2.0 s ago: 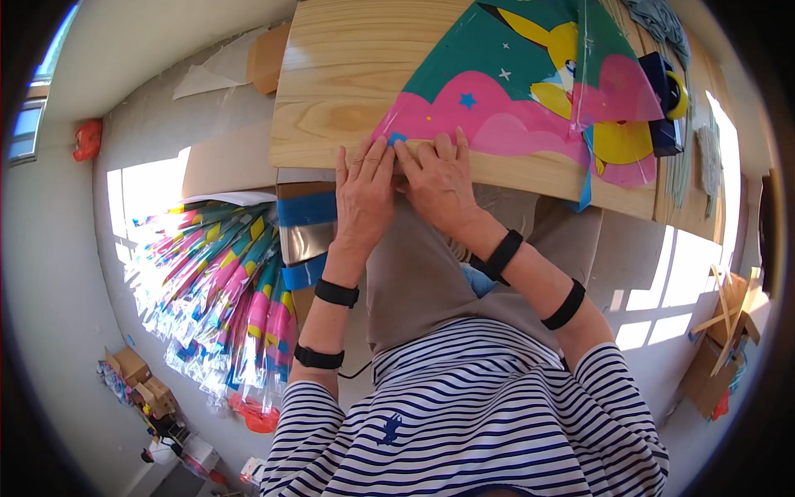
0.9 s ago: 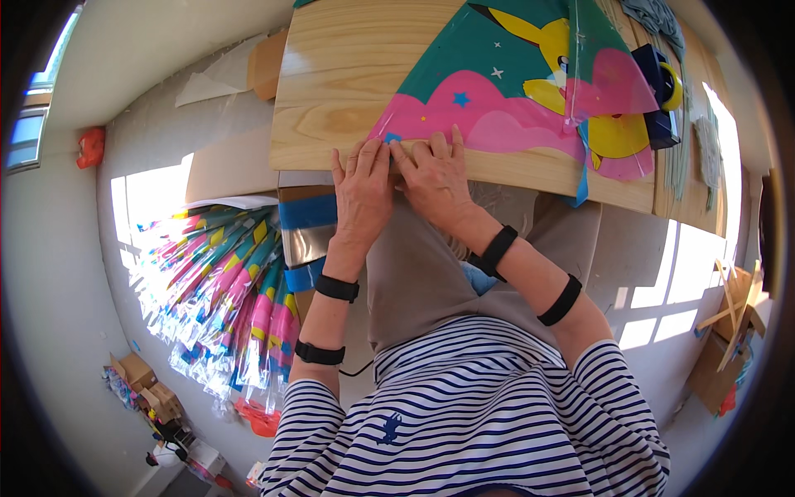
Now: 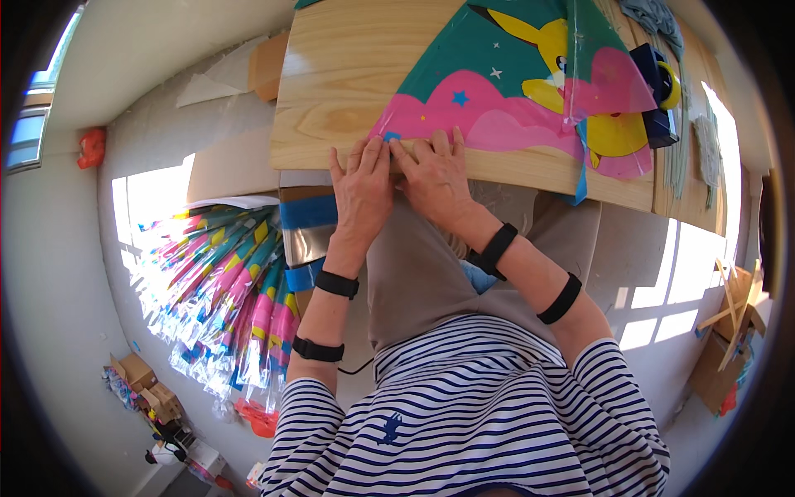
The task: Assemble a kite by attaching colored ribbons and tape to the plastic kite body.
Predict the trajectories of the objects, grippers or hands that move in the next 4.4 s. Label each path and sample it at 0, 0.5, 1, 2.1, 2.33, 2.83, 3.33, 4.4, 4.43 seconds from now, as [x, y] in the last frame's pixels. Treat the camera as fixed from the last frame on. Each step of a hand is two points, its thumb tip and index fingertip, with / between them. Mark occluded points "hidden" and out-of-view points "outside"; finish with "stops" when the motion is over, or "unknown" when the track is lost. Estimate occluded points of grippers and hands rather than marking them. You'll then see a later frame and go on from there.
narrow blue ribbon: [391, 137] [379, 152] [373, 151] [375, 151] [374, 152] [375, 152] [388, 148] [399, 140] [398, 140]
right hand: [404, 177]/[397, 139] [646, 134]/[654, 129] [665, 122]/[661, 124] [659, 147]/[655, 147] [660, 146]/[657, 144] [653, 142]/[652, 143] [633, 123]/[633, 127] [405, 122]/[403, 121] [405, 122]/[403, 121]

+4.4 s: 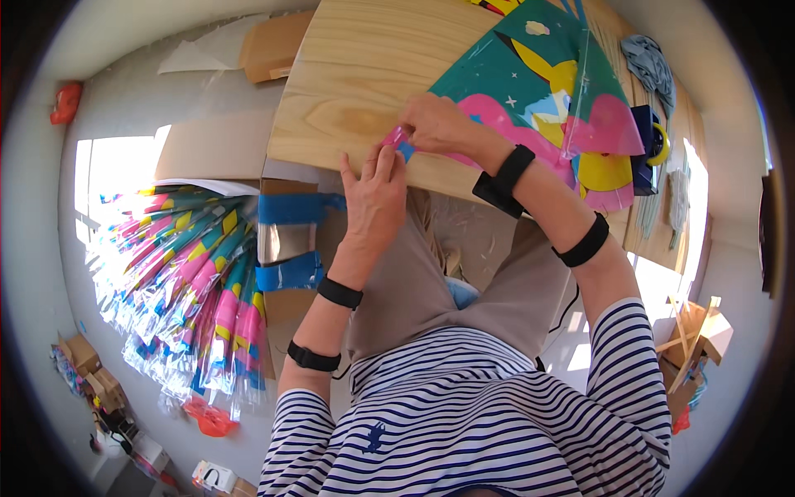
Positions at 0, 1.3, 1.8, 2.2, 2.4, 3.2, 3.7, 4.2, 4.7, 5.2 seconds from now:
Pikachu plastic kite: [555, 97] [555, 97] [555, 97] [555, 97] [555, 97] [555, 97] [555, 97] [546, 110] [515, 95] [507, 85]
narrow blue ribbon: [406, 152] [406, 155] [408, 155] [408, 151] [410, 151] [409, 150] [409, 149] [403, 141] [325, 36] [325, 36]
left hand: [397, 186]/[397, 155] [395, 187]/[396, 152] [392, 182]/[400, 148] [395, 180]/[405, 155] [397, 182]/[405, 159] [397, 185]/[405, 160] [397, 185]/[405, 158] [380, 179]/[377, 143] [431, 159]/[424, 120] [429, 147]/[434, 112]
right hand: [414, 133]/[411, 132] [410, 139]/[412, 131] [409, 140]/[409, 129] [407, 143]/[408, 127] [408, 141]/[415, 126] [414, 141]/[428, 132] [408, 135]/[425, 130] [513, 153]/[526, 142] [497, 139]/[512, 126] [515, 130]/[517, 127]

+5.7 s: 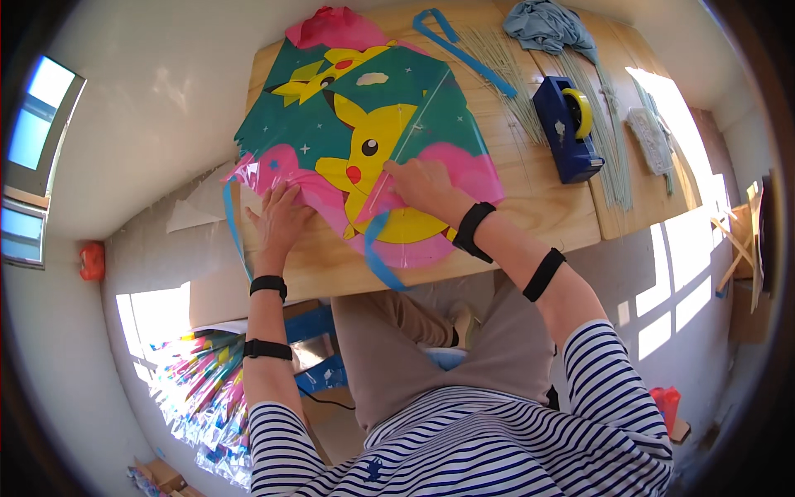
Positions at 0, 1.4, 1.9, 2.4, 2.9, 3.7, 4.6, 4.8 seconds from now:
Pikachu plastic kite: [373, 155] [390, 165] stops
left hand: [308, 211]/[297, 189] [390, 246]/[372, 215] [393, 190]/[381, 161] [400, 229]/[400, 215] [410, 270]/[414, 253] [301, 382]/[287, 378] [322, 363]/[322, 359] [319, 361]/[319, 360]
right hand: [396, 188]/[398, 177] [463, 205]/[460, 174] [420, 217]/[407, 205] [413, 196]/[397, 175] [407, 205]/[395, 177] [447, 250]/[451, 250] [443, 284]/[449, 284] [451, 283]/[458, 283]

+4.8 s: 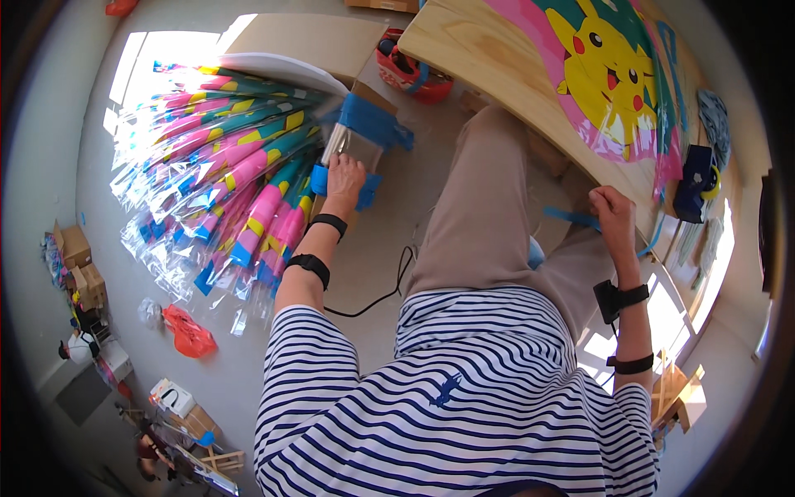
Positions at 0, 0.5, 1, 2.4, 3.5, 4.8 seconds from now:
wide blue tail ribbon: [344, 185] [360, 163] [354, 186] [343, 183] [617, 224] [602, 110]
bunch of blue ribbons: hidden [359, 175] [360, 193] [354, 194] [592, 224] [697, 127]
left hand: [354, 172]/[354, 171] [344, 176]/[342, 174] [340, 195]/[341, 186] [325, 171]/[316, 156] [549, 215]/[570, 148] [622, 131]/[614, 136]
right hand: [593, 193]/[593, 197] [541, 169]/[543, 165] [369, 185]/[341, 160] [349, 184]/[356, 186] [620, 193]/[606, 210] [564, 193]/[560, 175]

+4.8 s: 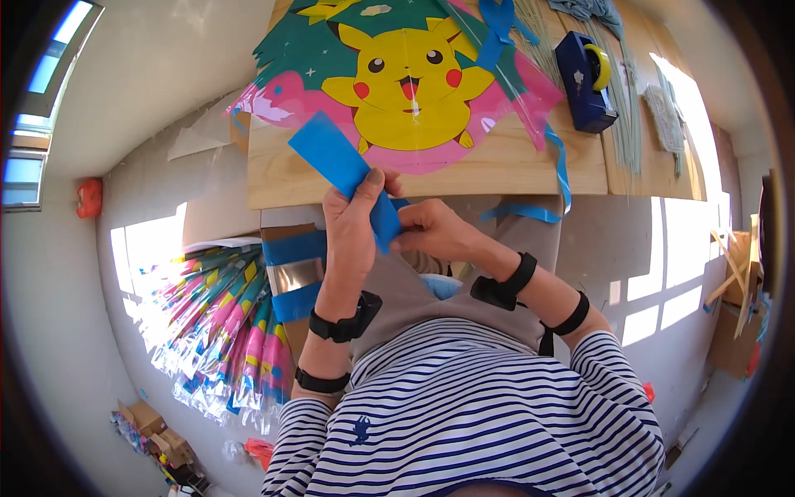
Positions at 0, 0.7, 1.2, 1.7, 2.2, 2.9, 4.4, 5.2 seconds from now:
wide blue tail ribbon: [348, 168] [423, 245] [415, 253] [423, 238] [467, 226] [387, 222] [397, 239] [403, 174]
left hand: [372, 169]/[386, 169] [343, 263]/[342, 257] [405, 241]/[401, 231] [408, 229]/[396, 216] [424, 228]/[430, 212] [316, 187]/[312, 181] [392, 241]/[384, 235] [406, 206]/[412, 186]
right hand: [394, 242]/[388, 227] [521, 212]/[515, 218] [421, 254]/[429, 246] [426, 240]/[428, 236] [508, 194]/[504, 196] [446, 270]/[442, 264] [403, 226]/[406, 216] [404, 216]/[401, 222]

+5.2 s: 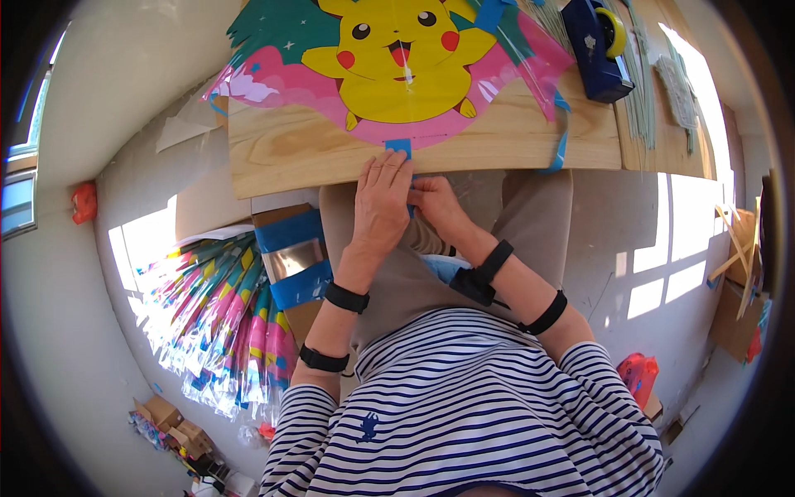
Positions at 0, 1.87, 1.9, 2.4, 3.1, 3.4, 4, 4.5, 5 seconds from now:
right hand: [402, 194]/[400, 200] [403, 194]/[401, 199] [403, 193]/[402, 199] [622, 86]/[624, 88] [618, 67]/[619, 73] [629, 82]/[625, 82] [629, 105]/[621, 100] [617, 97]/[612, 95] [615, 98]/[613, 96]

